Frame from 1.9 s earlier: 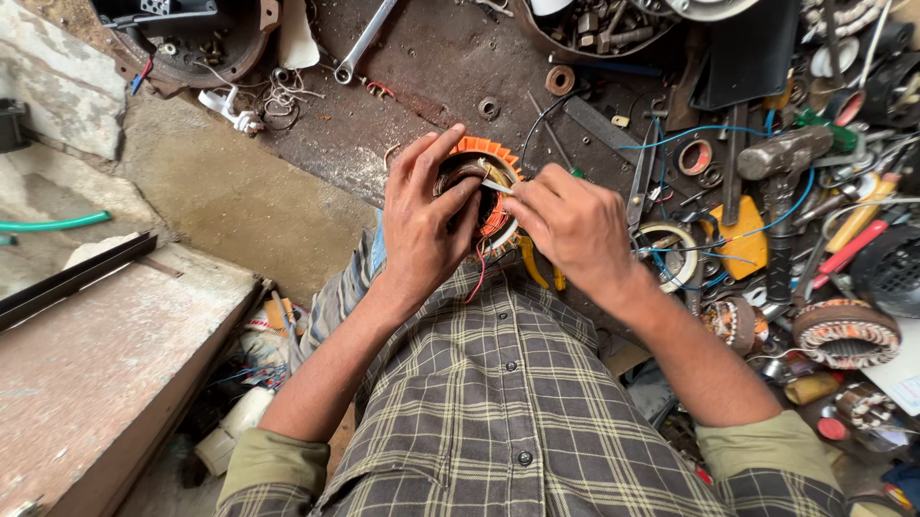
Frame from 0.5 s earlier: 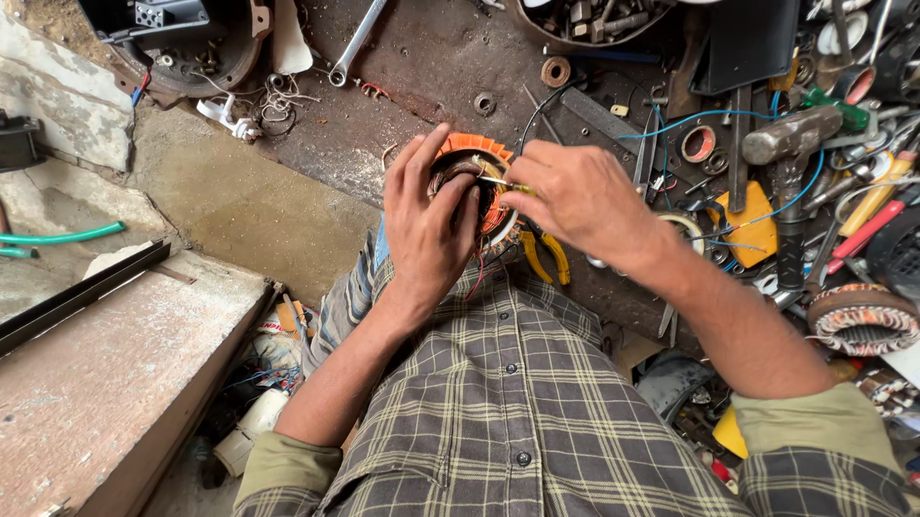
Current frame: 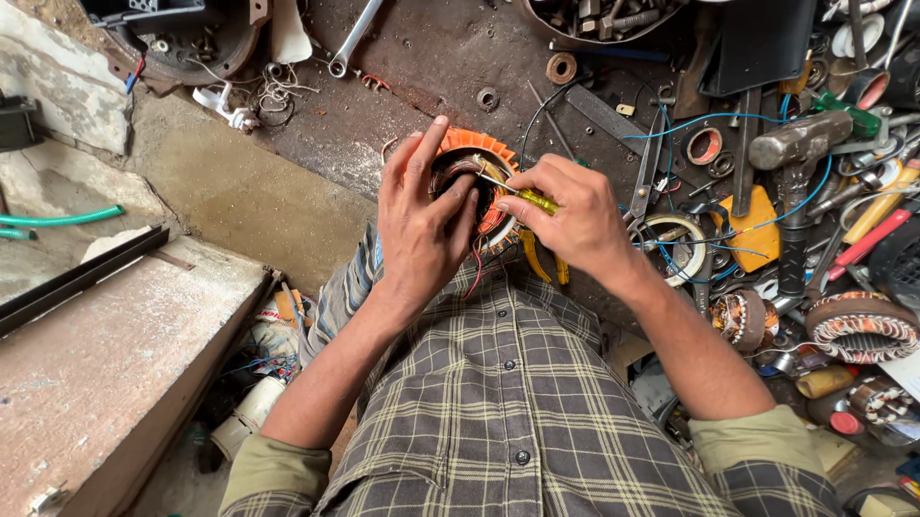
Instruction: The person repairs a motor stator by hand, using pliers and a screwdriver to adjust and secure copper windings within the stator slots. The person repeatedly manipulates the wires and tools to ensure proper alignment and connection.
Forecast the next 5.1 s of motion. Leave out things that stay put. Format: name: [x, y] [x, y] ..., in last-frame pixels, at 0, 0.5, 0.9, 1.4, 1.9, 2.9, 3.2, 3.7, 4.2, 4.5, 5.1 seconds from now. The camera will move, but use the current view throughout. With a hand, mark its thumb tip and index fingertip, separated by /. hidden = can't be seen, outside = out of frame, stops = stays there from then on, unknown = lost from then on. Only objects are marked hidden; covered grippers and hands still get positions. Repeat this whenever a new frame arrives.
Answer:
orange finned motor stator: [469, 191] [468, 194] [466, 193] [465, 194] [466, 193] [464, 200] [462, 195] [461, 200] [464, 208] [460, 213] [468, 216]
small yellow-handled screwdriver: [532, 198] [512, 190] [498, 184] [481, 177] [490, 168] [602, 265] [572, 257] stops
yellow-handled long-nose pliers: [538, 250] [538, 250] [538, 250] [538, 250] [538, 250] [538, 250] [529, 255] [537, 249] [574, 275] [555, 269] [561, 270]
left hand: [475, 199]/[473, 177] [474, 195]/[470, 176] [477, 200]/[470, 179] [477, 197]/[467, 176] [478, 196]/[468, 177] [475, 191]/[458, 179] [466, 184]/[460, 173] [463, 183]/[458, 176] [443, 183]/[452, 156] [444, 186]/[451, 162] [462, 196]/[479, 179]
right hand: [504, 206]/[518, 187] [516, 183]/[510, 178] [496, 181]/[508, 154] [491, 174]/[517, 141] [493, 165]/[524, 150] [572, 236]/[587, 224] [524, 272]/[549, 245] [537, 261]/[552, 250] [567, 298]/[598, 301] [546, 294]/[577, 296] [548, 295]/[581, 301]

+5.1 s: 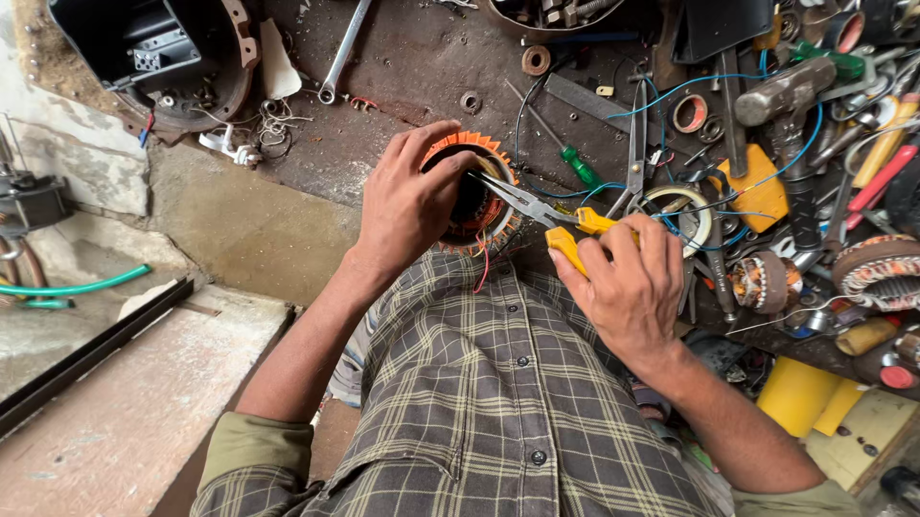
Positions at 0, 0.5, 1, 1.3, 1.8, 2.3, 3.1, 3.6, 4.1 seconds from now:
yellow-handled long-nose pliers: [558, 221] [558, 220] [564, 203] [566, 214] [554, 225] [559, 209] [576, 169] [545, 192] [579, 224]
left hand: [456, 175]/[469, 155] [459, 179]/[479, 166] [452, 188]/[469, 169] [453, 191]/[468, 176] [451, 191]/[471, 172] [444, 190]/[475, 167] [457, 193]/[472, 161] [462, 165]/[459, 151] [444, 156]/[429, 162]
right hand: [555, 256]/[588, 255] [547, 244]/[591, 249] [570, 239]/[619, 225] [570, 255]/[616, 241] [546, 260]/[586, 261] [553, 245]/[609, 243] [586, 153]/[647, 170] [571, 170]/[587, 208] [570, 232]/[598, 248]

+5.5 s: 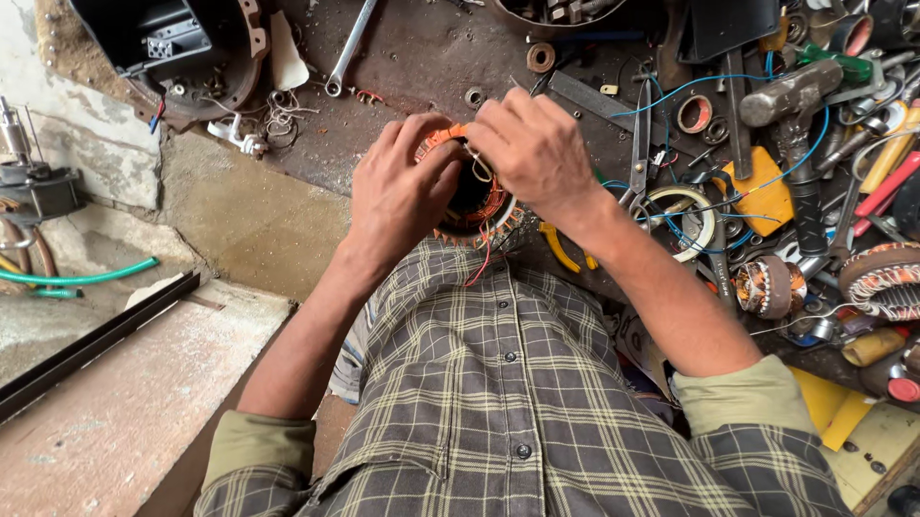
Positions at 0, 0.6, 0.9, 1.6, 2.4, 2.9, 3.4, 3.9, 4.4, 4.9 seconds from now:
orange finned motor stator: [469, 187] [464, 181] [460, 174] [482, 205] [491, 198] [492, 201] [495, 200] [495, 200] [500, 209] [497, 210]
small yellow-handled screwdriver: hidden hidden hidden [549, 212] [536, 222] [523, 208] [534, 223] [524, 198] [550, 234] [531, 210]
left hand: [455, 163]/[454, 145] [447, 161]/[425, 124] [435, 173]/[422, 106] [502, 202]/[480, 129] [519, 213]/[477, 126] [523, 215]/[485, 132] [523, 213]/[486, 136] [525, 209]/[488, 135] [508, 207]/[498, 147] [501, 202]/[497, 148]
right hand: [477, 135]/[481, 133] [549, 218]/[553, 198] [549, 215]/[557, 197] [545, 216]/[544, 189] [527, 237]/[521, 203] [534, 229]/[528, 205] [533, 241]/[525, 202] [535, 222]/[526, 195] [541, 244]/[531, 209] [532, 234]/[527, 205]

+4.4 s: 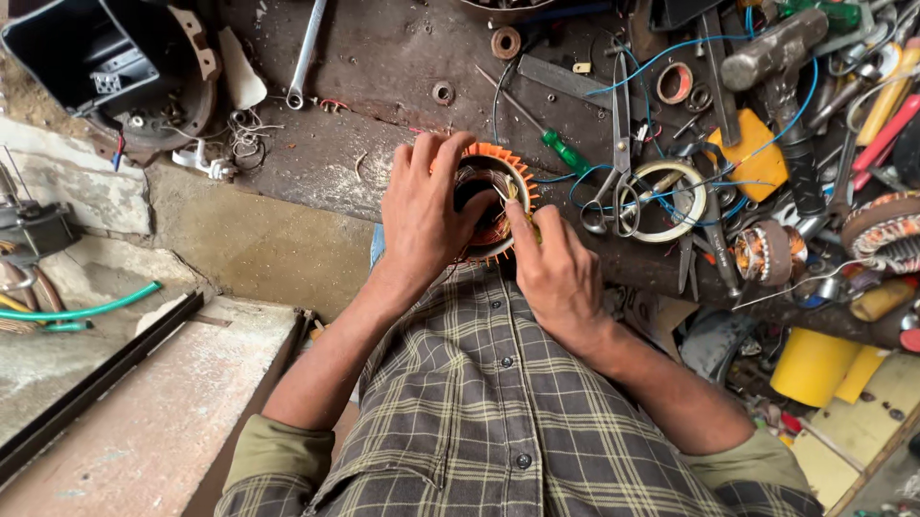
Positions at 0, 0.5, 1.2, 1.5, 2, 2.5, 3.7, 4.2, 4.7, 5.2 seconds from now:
orange finned motor stator: [480, 201] [477, 203] [480, 196] [475, 197] [479, 195] [479, 196] [450, 193] [451, 189] [448, 187] [442, 187]
small yellow-handled screwdriver: [529, 224] [503, 202] [509, 186] [546, 170] [541, 167] [544, 172] [533, 171] stops
off-white binding string: hidden hidden hidden hidden hidden hidden [464, 170] [470, 169] [457, 161] [446, 158]
left hand: [489, 198]/[470, 138] [481, 194]/[470, 139] [483, 179]/[470, 132] [479, 179]/[469, 133] [494, 188]/[471, 129] [492, 203]/[504, 172] [465, 181]/[449, 186] [459, 199]/[469, 179] [458, 199]/[464, 183] [470, 188]/[456, 190]
right hand: [527, 232]/[512, 198] [516, 224]/[506, 195] [511, 212]/[510, 190] [528, 197]/[520, 178] [538, 165]/[536, 156] [556, 177]/[547, 178] [492, 191]/[493, 163] [486, 183]/[484, 155] [485, 163]/[484, 144] [491, 151]/[486, 141]

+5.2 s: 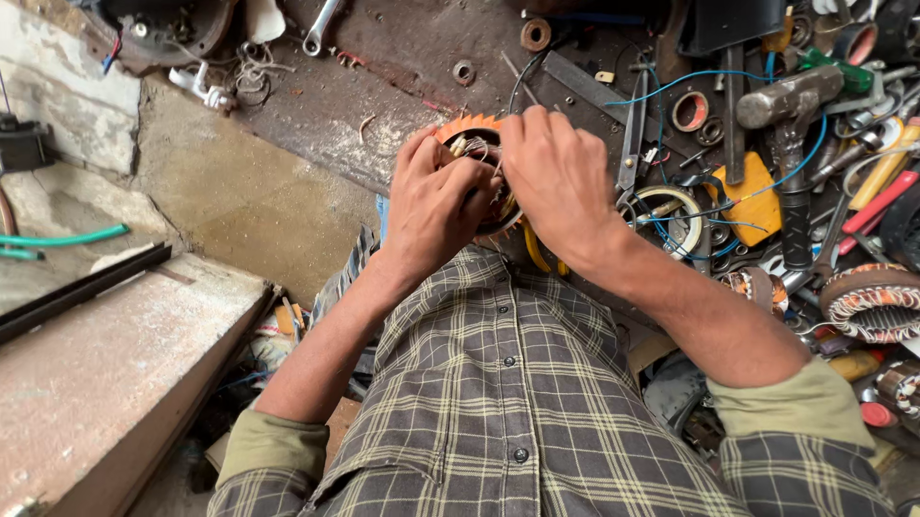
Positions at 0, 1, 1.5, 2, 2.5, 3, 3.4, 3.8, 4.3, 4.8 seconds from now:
orange finned motor stator: [473, 175] [486, 185] [478, 192] [479, 194] [481, 197] [483, 197] [485, 200] [485, 200] [483, 195] [478, 195]
off-white binding string: [477, 148] [478, 164] [485, 153] [491, 144] [484, 153] [476, 162] [492, 182] [514, 129] [487, 140] [480, 174]
left hand: [500, 182]/[485, 181] [470, 188]/[444, 193] [515, 166]/[505, 151] [477, 162]/[485, 140] [489, 170]/[476, 154] [463, 169]/[466, 153] [481, 183]/[471, 166] [462, 123]/[463, 106] [480, 121]/[474, 111] [471, 151]/[459, 138]
right hand: [525, 148]/[523, 137] [545, 191]/[544, 151] [486, 154]/[502, 140] [501, 157]/[504, 144] [536, 155]/[538, 137] [480, 185]/[487, 169] [499, 205]/[511, 205] [576, 187]/[595, 137] [477, 177]/[484, 147] [485, 175]/[485, 155]

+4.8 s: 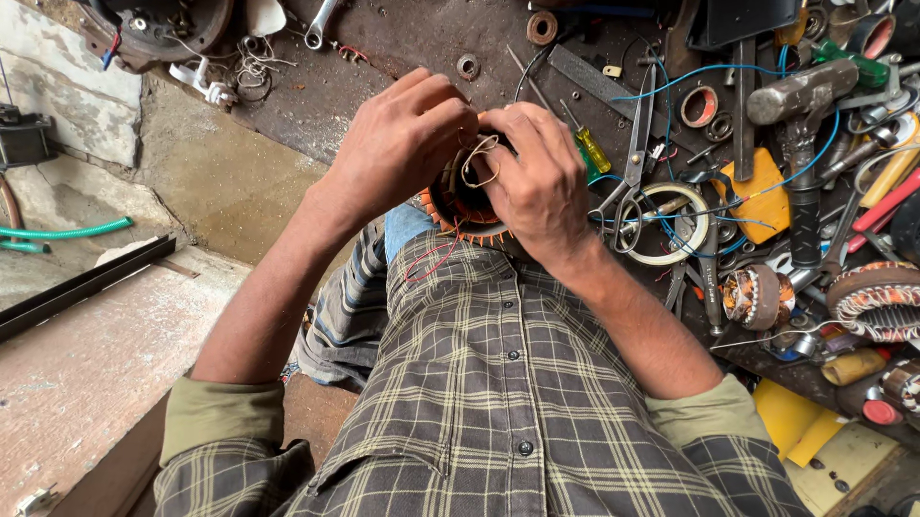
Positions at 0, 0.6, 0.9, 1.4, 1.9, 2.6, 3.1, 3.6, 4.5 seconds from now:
orange finned motor stator: [477, 182] [476, 180] [480, 175] [490, 185] [494, 198] [483, 195] stops
small yellow-handled screwdriver: [591, 148] [591, 148] hidden hidden hidden [557, 207] [557, 208] [565, 206] [557, 169]
off-white binding string: [480, 161] [471, 139] [457, 73] [488, 84] [546, 105] [518, 86] [521, 154] [518, 176] [550, 187]
left hand: [471, 137]/[459, 124] [460, 129]/[456, 111] [460, 98]/[452, 96] [483, 107]/[485, 109] [523, 122]/[513, 129] [508, 116]/[492, 123] [495, 175]/[501, 114] [494, 169]/[498, 121] [492, 175]/[498, 122]
right hand: [485, 162]/[485, 141] [479, 152]/[482, 138] [584, 126]/[587, 117] [561, 143]/[575, 125] [571, 151]/[575, 133] [519, 202]/[524, 180] [524, 201]/[533, 185] [528, 197]/[532, 183] [528, 191]/[534, 160]

